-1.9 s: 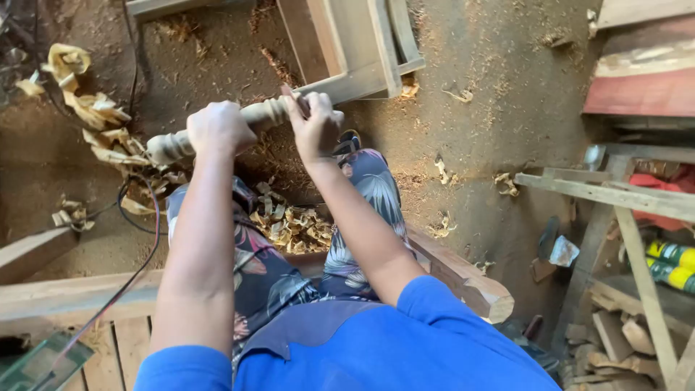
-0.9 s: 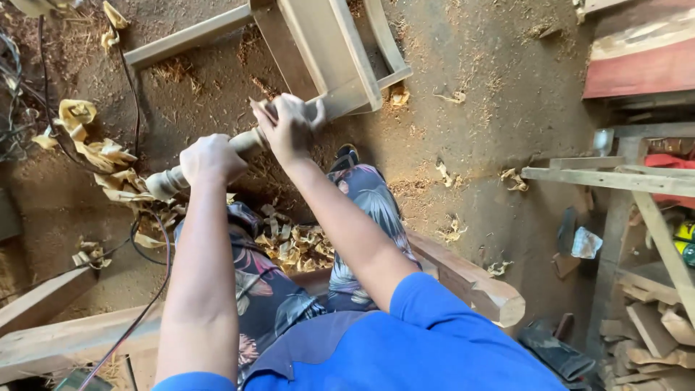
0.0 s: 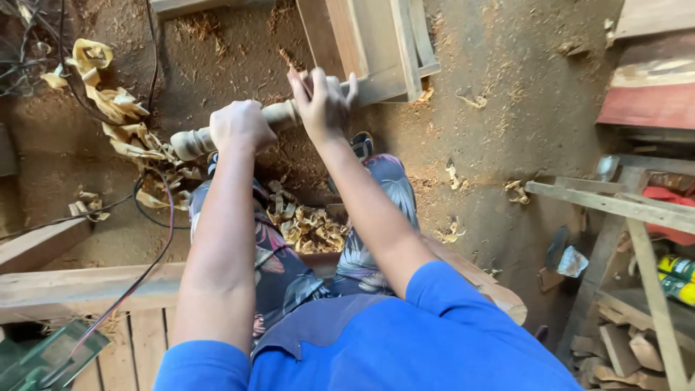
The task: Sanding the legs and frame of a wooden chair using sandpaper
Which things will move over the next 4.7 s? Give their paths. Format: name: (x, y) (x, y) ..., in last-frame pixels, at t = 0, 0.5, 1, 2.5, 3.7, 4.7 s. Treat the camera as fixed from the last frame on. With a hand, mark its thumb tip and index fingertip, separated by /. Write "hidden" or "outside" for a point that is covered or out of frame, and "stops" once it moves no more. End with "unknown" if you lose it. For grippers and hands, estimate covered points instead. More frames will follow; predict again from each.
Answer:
wooden chair: (353, 46) (353, 46) (356, 43) (355, 55) (349, 35) (335, 22)
folded brown sandpaper: (301, 79) (329, 109) (294, 77) (295, 76) (302, 61) (296, 72)
left hand: (260, 131)/(260, 120) (263, 132)/(261, 121) (267, 134)/(259, 123) (265, 135)/(260, 124) (287, 104)/(282, 114) (285, 122)/(283, 110)
right hand: (287, 80)/(309, 75) (327, 118)/(341, 125) (288, 78)/(300, 84) (286, 80)/(302, 81) (289, 61)/(303, 64) (290, 79)/(300, 70)

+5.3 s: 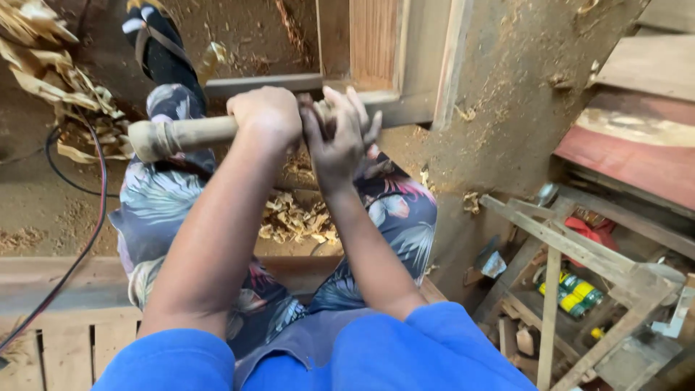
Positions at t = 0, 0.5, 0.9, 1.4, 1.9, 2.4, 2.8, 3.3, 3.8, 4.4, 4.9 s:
wooden chair: (386, 49) (387, 58) (382, 57) (382, 67) (377, 62) (382, 65) (380, 52) (384, 58) (383, 50) stops
folded brown sandpaper: (314, 109) (307, 83) (307, 105) (300, 114) (314, 92) (314, 78) (322, 94) (317, 85) (316, 86) (371, 136) (323, 102)
left hand: (292, 126)/(280, 120) (286, 156)/(271, 120) (285, 154)/(273, 124) (283, 153)/(269, 123) (284, 152)/(270, 122) (285, 151)/(271, 121) (282, 132)/(271, 121) (282, 121)/(272, 113) (284, 149)/(274, 114) (311, 136)/(298, 116) (299, 147)/(286, 123)
right hand: (301, 112)/(318, 109) (301, 84)/(312, 76) (303, 111)/(318, 93) (298, 119)/(306, 113) (307, 89)/(319, 112) (307, 76)/(323, 88) (314, 99)/(335, 90) (305, 85)/(325, 77) (312, 92)/(324, 79) (369, 133)/(378, 125) (313, 102)/(326, 95)

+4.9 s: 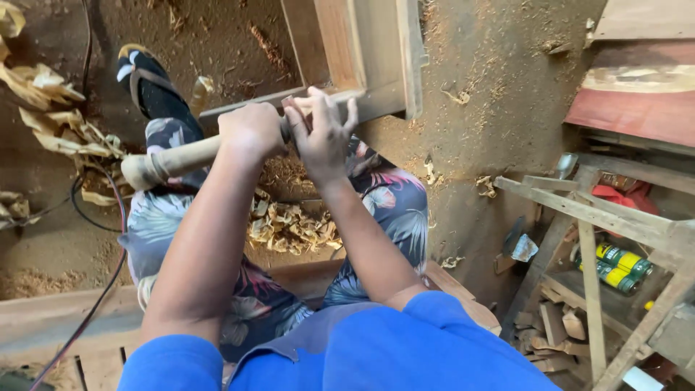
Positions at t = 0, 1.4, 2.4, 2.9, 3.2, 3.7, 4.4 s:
wooden chair: (350, 52) (344, 46) (349, 48) (342, 41) (345, 49) (346, 53) (341, 35)
folded brown sandpaper: (298, 109) (294, 105) (291, 102) (289, 100) (293, 99) (286, 91) (293, 117)
left hand: (286, 156)/(272, 135) (279, 148)/(271, 132) (284, 148)/(263, 123) (288, 153)/(265, 123) (285, 147)/(265, 121) (284, 146)/(265, 123) (283, 149)/(267, 129)
right hand: (287, 110)/(299, 102) (284, 102)/(292, 96) (281, 100)/(298, 105) (280, 95)/(296, 98) (281, 96)/(299, 99) (274, 91)/(295, 95) (283, 117)/(302, 114)

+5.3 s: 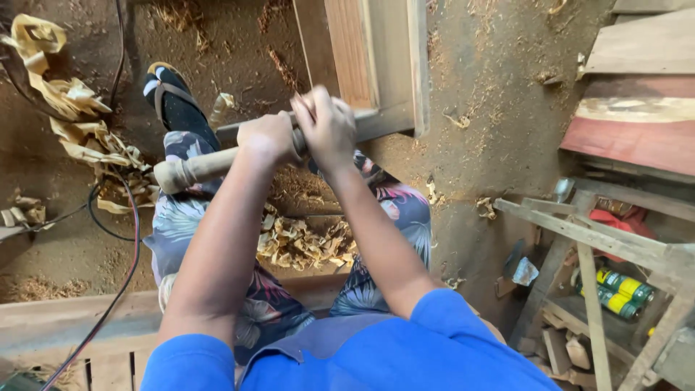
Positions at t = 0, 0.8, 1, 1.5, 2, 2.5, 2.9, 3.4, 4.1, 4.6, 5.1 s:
wooden chair: (361, 60) (359, 62) (357, 67) (357, 68) (368, 71) (383, 96) (406, 144) (405, 188) (383, 117) (416, 154) (394, 32)
folded brown sandpaper: (304, 106) (306, 125) (289, 100) (303, 138) (318, 179) (307, 221) (360, 245) (382, 268) (381, 249) (393, 263) (299, 186)
left hand: (301, 160)/(281, 132) (304, 158)/(282, 139) (297, 170)/(281, 142) (290, 156)/(278, 144) (304, 156)/(284, 137) (323, 168)/(312, 160) (234, 163)/(232, 158) (102, 296)/(115, 318) (204, 181)/(182, 164) (235, 282)/(168, 265) (126, 139)/(182, 146)
right hand: (294, 104)/(308, 108) (294, 118)/(309, 129) (281, 101)/(294, 102) (267, 85)/(282, 88) (301, 178)/(312, 177) (301, 213)/(306, 210) (370, 231)/(373, 228) (395, 254)/(393, 255) (392, 234)/(386, 230) (392, 255)/(386, 232) (308, 168)/(299, 163)

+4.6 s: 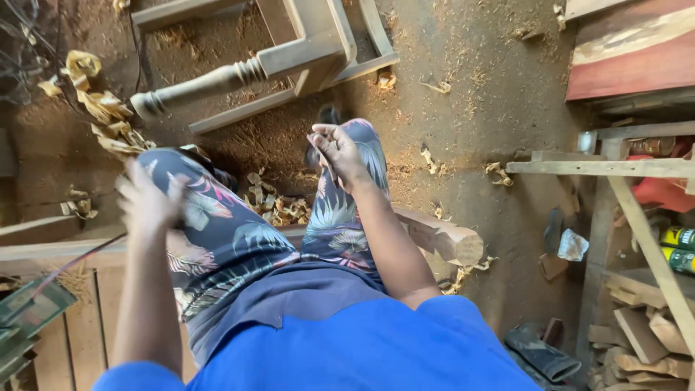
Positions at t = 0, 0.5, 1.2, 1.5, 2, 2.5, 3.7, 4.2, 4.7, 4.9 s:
wooden chair: (304, 35) outside outside outside outside outside outside outside outside outside
folded brown sandpaper: (325, 155) (251, 120) (388, 40) outside outside hidden hidden outside outside outside
left hand: (183, 175)/(129, 160) (95, 67)/(143, 81) outside outside outside outside outside outside outside outside/(570, 383)
right hand: (315, 139)/(314, 129) (259, 107)/(246, 99) (404, 31)/(379, 30) outside (474, 18)/outside unknown

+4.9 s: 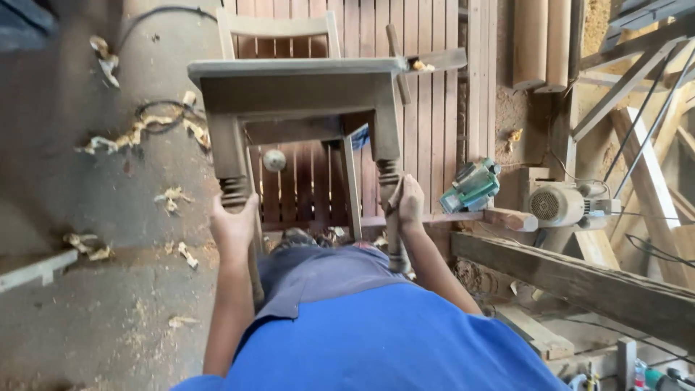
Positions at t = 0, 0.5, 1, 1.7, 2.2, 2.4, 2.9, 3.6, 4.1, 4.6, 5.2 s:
wooden chair: (301, 109) (297, 119) (297, 119) (297, 119) (292, 93) (310, 86) (307, 81) (300, 74) (306, 57) (318, 77) (311, 78)
folded brown sandpaper: (395, 195) (385, 205) (312, 260) (227, 169) (320, 88) (283, 95) (332, 70) (351, 75) (314, 58) (297, 62) (259, 58)
left hand: (257, 196)/(225, 194) (209, 205)/(211, 205) (141, 361)/(159, 353) (38, 59)/(49, 61) (245, 20)/(251, 25) (253, 31)/(265, 25) (253, 41)/(259, 29) (245, 28)/(248, 29) (279, 105)/(310, 69) (286, 118)/(320, 81) (248, 119)/(282, 79)
right hand: (405, 175)/(398, 176) (399, 184)/(402, 194) (313, 235)/(316, 240) (235, 160)/(245, 156) (334, 68)/(351, 106) (283, 69)/(311, 116) (336, 66)/(361, 61) (350, 72)/(383, 72) (354, 96)/(375, 87) (410, 146)/(400, 149) (410, 149)/(397, 153)

